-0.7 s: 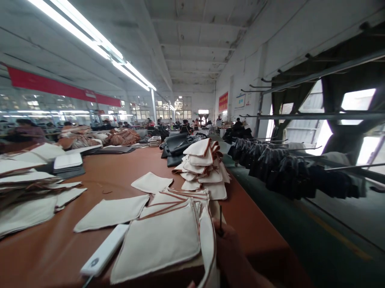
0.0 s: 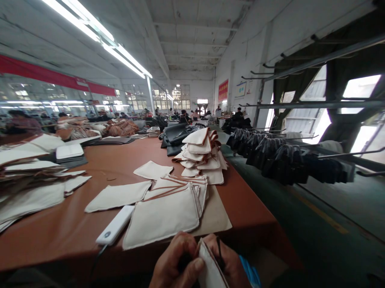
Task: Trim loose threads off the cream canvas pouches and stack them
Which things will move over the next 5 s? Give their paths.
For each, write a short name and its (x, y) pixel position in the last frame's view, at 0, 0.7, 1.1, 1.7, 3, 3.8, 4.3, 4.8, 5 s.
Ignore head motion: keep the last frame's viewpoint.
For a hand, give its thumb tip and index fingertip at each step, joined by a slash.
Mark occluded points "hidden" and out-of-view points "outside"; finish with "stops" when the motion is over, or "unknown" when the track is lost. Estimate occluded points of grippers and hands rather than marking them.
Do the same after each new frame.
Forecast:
cream canvas pouch with brown trim: (210, 269) (198, 271) (207, 280) (211, 285) (215, 279) (217, 283) (212, 276) (225, 269) (218, 269)
black thread snips: (220, 251) (215, 247) (217, 243) (215, 243) (224, 244) (225, 244) (229, 236) (227, 224) (228, 231)
right hand: (204, 264)/(200, 267) (202, 253)/(205, 252) (207, 258)/(212, 263) (206, 268)/(210, 261) (214, 256)/(221, 274) (212, 267)/(218, 276) (220, 248)/(223, 257) (223, 249)/(224, 248) (225, 248)/(224, 244)

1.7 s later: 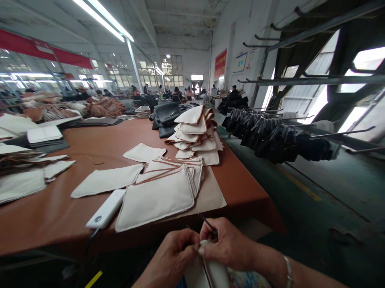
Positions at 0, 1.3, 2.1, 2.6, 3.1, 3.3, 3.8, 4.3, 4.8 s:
cream canvas pouch with brown trim: (206, 270) (209, 266) (212, 271) (207, 262) (221, 255) (213, 256) (185, 256) (204, 272) (204, 265)
black thread snips: (210, 227) (220, 229) (220, 230) (225, 220) (223, 208) (223, 216) (213, 219) (217, 240) (219, 225)
left hand: (200, 249)/(200, 256) (207, 250)/(196, 266) (207, 254)/(197, 267) (200, 249)/(191, 262) unknown
right hand: (200, 254)/(204, 246) (209, 245)/(216, 258) (207, 257)/(213, 261) (216, 234)/(218, 241) (219, 235)/(220, 232) (221, 233)/(220, 228) (198, 254)/(207, 246) (210, 264)/(210, 257) (208, 246)/(211, 250)

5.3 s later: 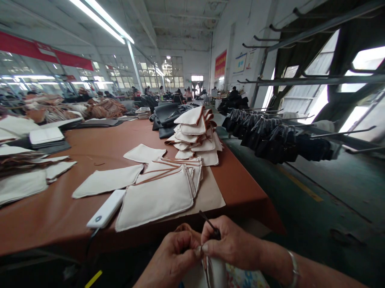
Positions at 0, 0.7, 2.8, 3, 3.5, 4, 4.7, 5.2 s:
cream canvas pouch with brown trim: (205, 268) (204, 267) (193, 266) (189, 278) (206, 274) (212, 278) (208, 279) (215, 278)
black thread snips: (211, 226) (216, 239) (218, 226) (212, 237) (211, 223) (211, 226) (209, 230) (207, 233)
left hand: (209, 251)/(200, 264) (207, 252)/(203, 261) (186, 239)/(192, 261) (188, 255)/(196, 270) (196, 255)/(196, 257) (193, 256)/(197, 262) (203, 262)/(199, 263) (193, 258)/(199, 266)
right hand: (204, 253)/(206, 251) (213, 252)/(209, 254) (201, 248)/(192, 222) (201, 267)/(195, 249) (204, 266)/(202, 255) (207, 271)/(204, 262) (208, 263)/(205, 261) (211, 267)/(211, 263)

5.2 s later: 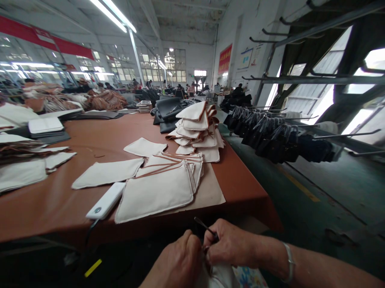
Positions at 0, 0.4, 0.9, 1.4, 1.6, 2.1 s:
cream canvas pouch with brown trim: (215, 274) (218, 273) (216, 278) (210, 277) stops
black thread snips: (208, 230) (212, 227) (211, 236) (219, 244) (222, 246) hidden
left hand: (193, 254)/(199, 261) (203, 253)/(198, 264) (188, 260)/(198, 258) (199, 243)/(200, 269) (206, 242)/(214, 271) (207, 256)/(203, 279)
right hand: (212, 263)/(211, 259) (210, 256)/(211, 256) (210, 259)/(211, 261) (213, 261)/(209, 263) (212, 258)/(209, 263) (218, 264)/(212, 269)

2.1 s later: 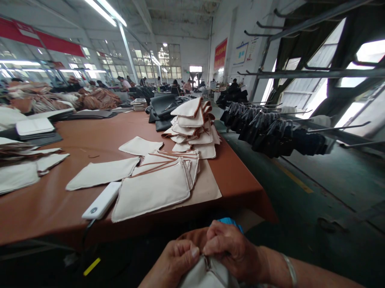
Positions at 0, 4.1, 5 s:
cream canvas pouch with brown trim: (205, 268) (187, 108) (187, 108)
cream canvas pouch with brown trim: (152, 190) (172, 199) (177, 224)
left hand: (200, 248)/(197, 270) (145, 201)/(159, 199) unknown
right hand: (211, 255)/(206, 260) (194, 165)/(190, 167) unknown

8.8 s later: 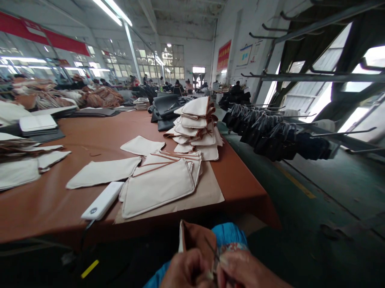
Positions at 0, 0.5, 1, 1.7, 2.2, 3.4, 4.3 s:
cream canvas pouch with brown trim: (196, 248) (198, 263) (205, 262) (203, 261) (207, 265) (213, 263) (205, 263)
black thread snips: (214, 251) (214, 222) (212, 222) (229, 268) (242, 282) (227, 227) (237, 205)
left hand: (216, 275)/(203, 279) (207, 252)/(202, 261) (203, 242)/(197, 251) (205, 233)/(205, 260) (216, 251)/(197, 268) (206, 249)/(190, 264) unknown
right hand: (221, 252)/(224, 281) (213, 251)/(204, 237) (206, 249)/(209, 242) (221, 259)/(213, 262) (225, 265)/(213, 260) (217, 250)/(226, 257) (226, 232)/(225, 230)

